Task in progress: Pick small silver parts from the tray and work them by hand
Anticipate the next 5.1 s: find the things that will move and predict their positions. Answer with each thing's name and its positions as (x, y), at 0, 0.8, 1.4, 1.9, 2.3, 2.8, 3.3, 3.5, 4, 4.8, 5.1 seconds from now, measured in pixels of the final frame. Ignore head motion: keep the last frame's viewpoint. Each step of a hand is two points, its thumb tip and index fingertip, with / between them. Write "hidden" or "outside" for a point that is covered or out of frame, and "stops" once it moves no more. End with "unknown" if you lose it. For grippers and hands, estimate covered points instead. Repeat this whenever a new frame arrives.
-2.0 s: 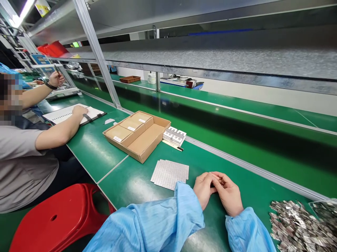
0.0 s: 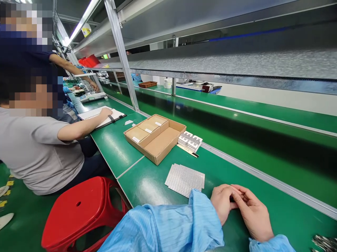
left hand: (233, 192)/(240, 194) (234, 192)/(240, 194) (234, 193)/(240, 194) (234, 190)/(239, 193) (234, 186)/(235, 193) (232, 192)/(239, 195) (236, 191)/(241, 195) (237, 188)/(242, 194) (236, 185)/(241, 194) stops

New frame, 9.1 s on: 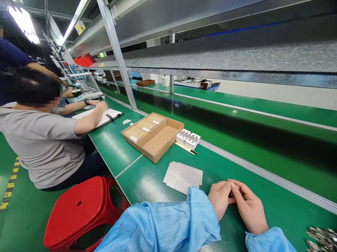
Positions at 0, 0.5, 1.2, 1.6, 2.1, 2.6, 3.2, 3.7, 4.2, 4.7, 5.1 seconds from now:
left hand: (233, 181)/(239, 189) (233, 181)/(239, 189) (232, 181)/(238, 188) (233, 184)/(237, 189) (234, 182)/(237, 189) (234, 182)/(238, 189) (232, 183)/(238, 190) (231, 183)/(235, 189) (237, 184)/(238, 191) (237, 185)/(238, 191) (242, 189)/(242, 193)

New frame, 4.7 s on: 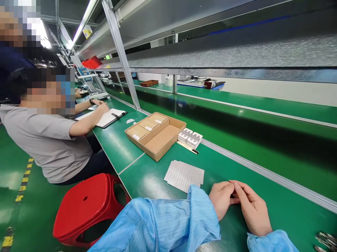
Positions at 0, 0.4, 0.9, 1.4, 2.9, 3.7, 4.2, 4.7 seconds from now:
left hand: (239, 185)/(240, 191) (244, 190)/(244, 194) (250, 194)/(246, 195) (242, 190)/(244, 189) unknown

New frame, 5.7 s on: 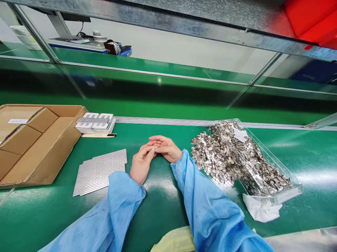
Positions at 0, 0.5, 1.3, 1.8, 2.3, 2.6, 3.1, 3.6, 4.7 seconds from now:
left hand: (154, 150)/(157, 148) (154, 150)/(156, 149) (154, 150)/(156, 149) (153, 148)/(155, 149) (150, 146)/(154, 146) (149, 145)/(153, 145) (151, 146)/(152, 151) (149, 146)/(151, 149) (142, 145)/(149, 149)
right hand: (155, 151)/(150, 139) (155, 152)/(149, 141) (153, 152)/(148, 140) (152, 150)/(148, 141) (151, 150)/(148, 141) (151, 150)/(148, 141) (150, 149)/(148, 141) (148, 147)/(147, 140) (146, 146)/(146, 140)

